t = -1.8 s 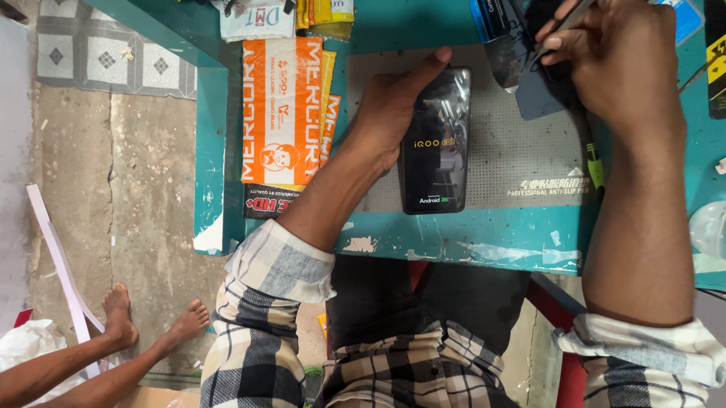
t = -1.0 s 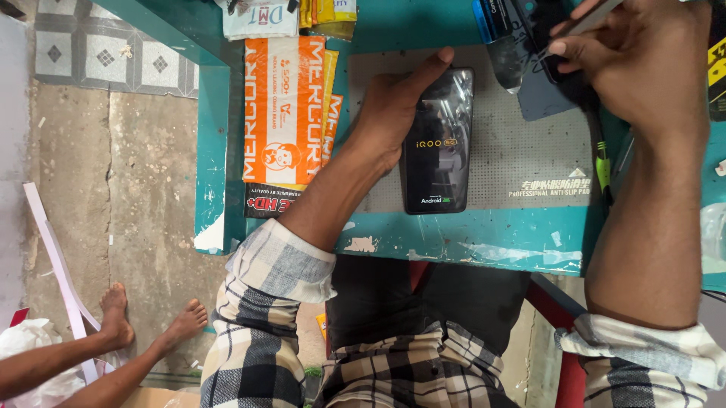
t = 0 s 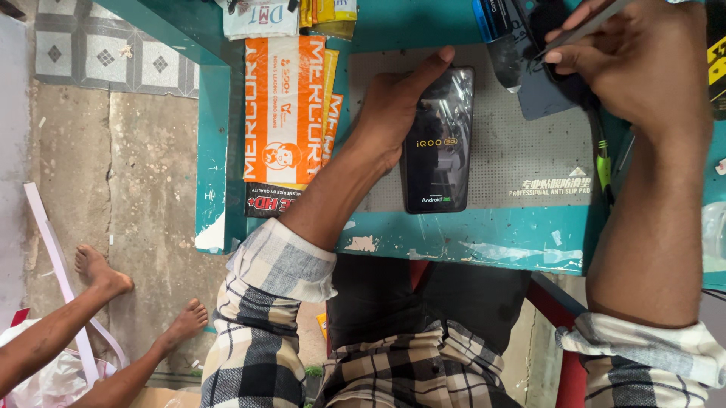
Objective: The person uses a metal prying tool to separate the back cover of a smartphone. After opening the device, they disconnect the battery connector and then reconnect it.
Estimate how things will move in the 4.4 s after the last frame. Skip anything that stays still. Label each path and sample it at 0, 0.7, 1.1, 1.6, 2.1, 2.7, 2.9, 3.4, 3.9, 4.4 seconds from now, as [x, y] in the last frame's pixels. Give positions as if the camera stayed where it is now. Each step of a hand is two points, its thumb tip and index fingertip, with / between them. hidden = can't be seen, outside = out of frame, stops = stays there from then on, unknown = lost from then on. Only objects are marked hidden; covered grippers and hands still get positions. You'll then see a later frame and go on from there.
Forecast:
right hand: [566, 44]/[575, 28] [582, 42]/[580, 30] [592, 40]/[586, 26] [574, 42]/[574, 31] [573, 42]/[573, 31] [572, 49]/[585, 35] [570, 53]/[581, 35] [565, 52]/[578, 38] [564, 52]/[578, 41] [561, 47]/[576, 39]

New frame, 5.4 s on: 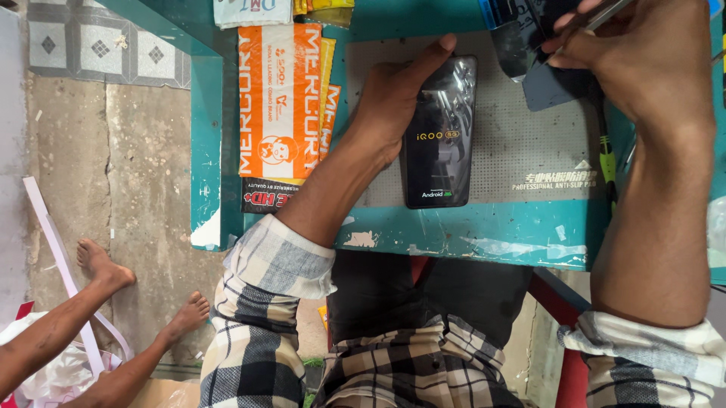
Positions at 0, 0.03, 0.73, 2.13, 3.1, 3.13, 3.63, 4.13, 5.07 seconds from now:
metal tweezers: [585, 23] [585, 23] [588, 22] [603, 19] [594, 13] [594, 12] [592, 15] [586, 21] [582, 24]
right hand: [566, 38]/[582, 17] [565, 38]/[582, 17] [575, 32]/[578, 23] [604, 24]/outside [618, 1]/outside [620, 2]/outside [589, 19]/outside [579, 24]/[577, 15] [589, 33]/[579, 16]

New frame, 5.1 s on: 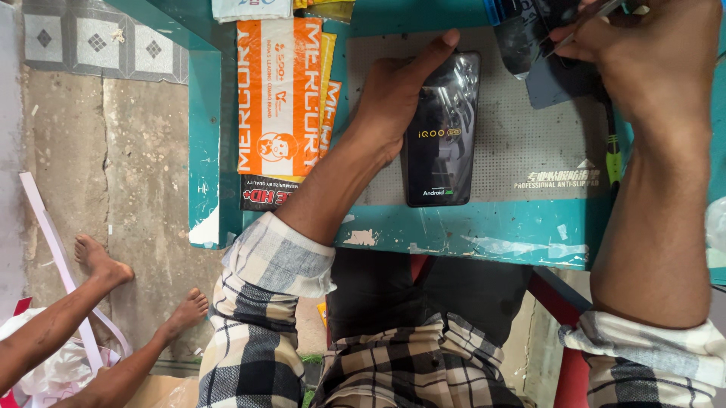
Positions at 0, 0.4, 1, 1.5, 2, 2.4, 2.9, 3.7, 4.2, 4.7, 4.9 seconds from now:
metal tweezers: [586, 20] [586, 23] [583, 26] [579, 24] [613, 43] [646, 61] [643, 51] [641, 38] [648, 33] stops
left hand: [450, 45]/[460, 63] [449, 44]/[461, 58] [451, 44]/[461, 58] [449, 44]/[461, 62] [453, 41]/[464, 48] [458, 42]/[466, 47] [464, 38]/[468, 53] [459, 44]/[467, 55] [459, 47]/[464, 58] stops
right hand: [593, 29]/[584, 12] [591, 29]/[584, 11] [584, 32]/[582, 13] [575, 31]/[574, 20] [611, 8]/outside [607, 65]/[635, 53] [688, 29]/[706, 14] [597, 47]/[615, 27] [587, 46]/[606, 26] [596, 46]/[614, 15] [596, 46]/[609, 23]

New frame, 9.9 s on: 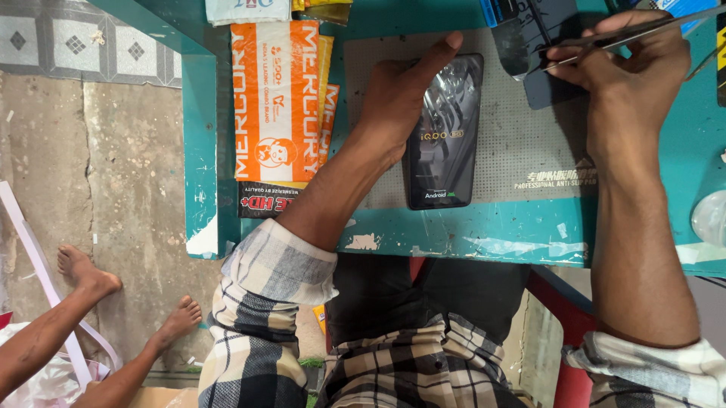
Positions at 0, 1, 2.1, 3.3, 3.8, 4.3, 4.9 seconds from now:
right hand: [584, 46]/[603, 23] [584, 46]/[600, 20] [587, 44]/[601, 22] [593, 50]/[608, 31] [589, 48]/[604, 33] stops

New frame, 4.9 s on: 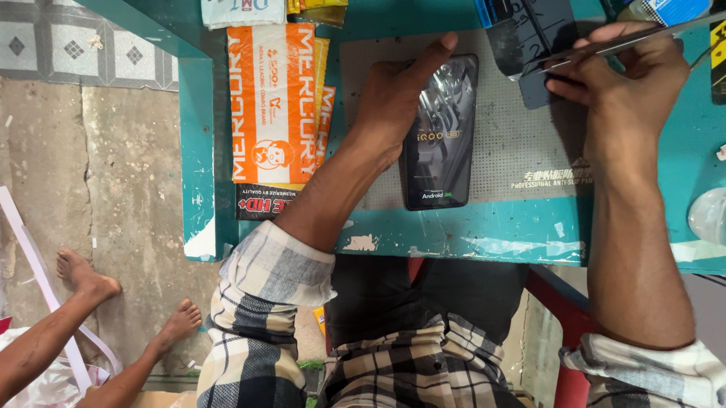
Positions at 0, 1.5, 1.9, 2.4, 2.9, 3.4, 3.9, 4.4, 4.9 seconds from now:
metal tweezers: [622, 44] [625, 50] [626, 50] [633, 49] [630, 51] [637, 49] [637, 50] [628, 53] [624, 52]
right hand: [585, 47]/[593, 33] [586, 61]/[598, 48] [583, 61]/[598, 49] [592, 60]/[608, 46] [596, 63]/[603, 49] [604, 65]/[612, 49] [604, 61]/[615, 48] [593, 62]/[604, 50] [588, 61]/[601, 51]

